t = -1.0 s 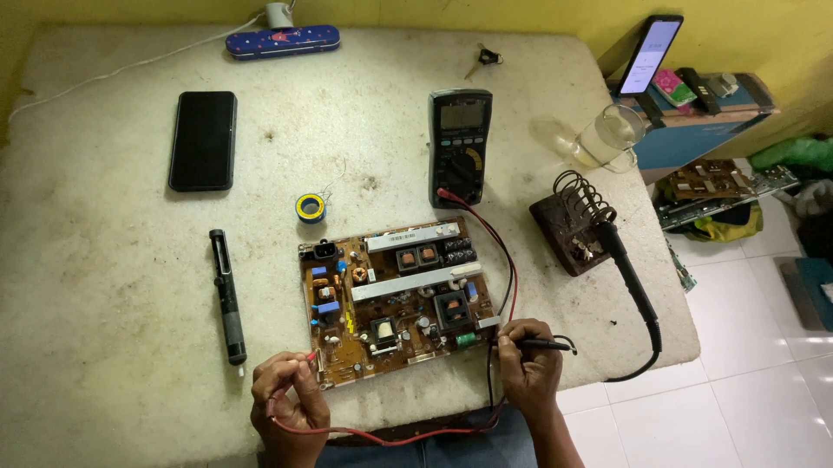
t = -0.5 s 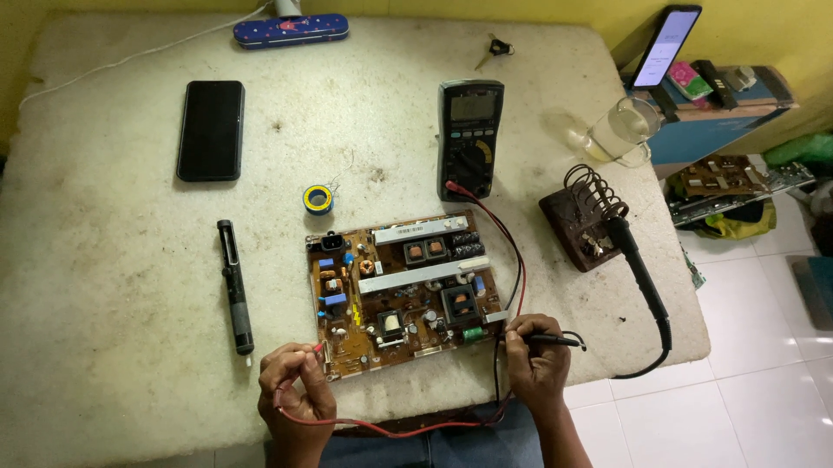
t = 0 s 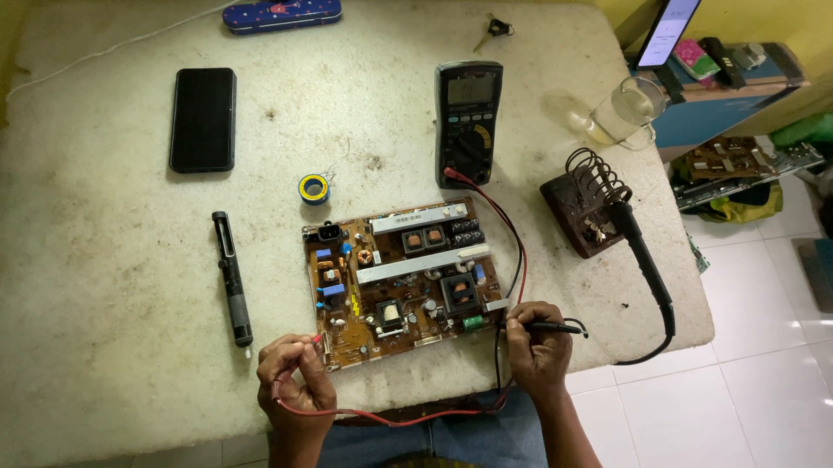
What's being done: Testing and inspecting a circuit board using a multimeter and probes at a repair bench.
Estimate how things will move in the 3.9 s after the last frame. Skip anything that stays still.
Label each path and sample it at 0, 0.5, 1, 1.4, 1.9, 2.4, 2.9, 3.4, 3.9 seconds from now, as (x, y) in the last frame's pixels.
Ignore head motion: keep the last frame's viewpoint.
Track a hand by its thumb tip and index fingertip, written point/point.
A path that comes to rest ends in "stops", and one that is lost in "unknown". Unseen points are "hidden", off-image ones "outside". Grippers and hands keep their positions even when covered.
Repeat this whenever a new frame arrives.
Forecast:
black multimeter probe: (545, 326) (546, 327) (545, 327) (546, 327) (546, 327) (546, 327) (499, 353) (484, 356) (478, 359)
right hand: (516, 320)/(520, 320) (516, 321)/(520, 320) (516, 322)/(520, 320) (516, 321)/(520, 320) (516, 322)/(520, 320) (516, 322)/(520, 320) (485, 344)/(495, 344) (463, 343)/(471, 344) (456, 343)/(465, 347)

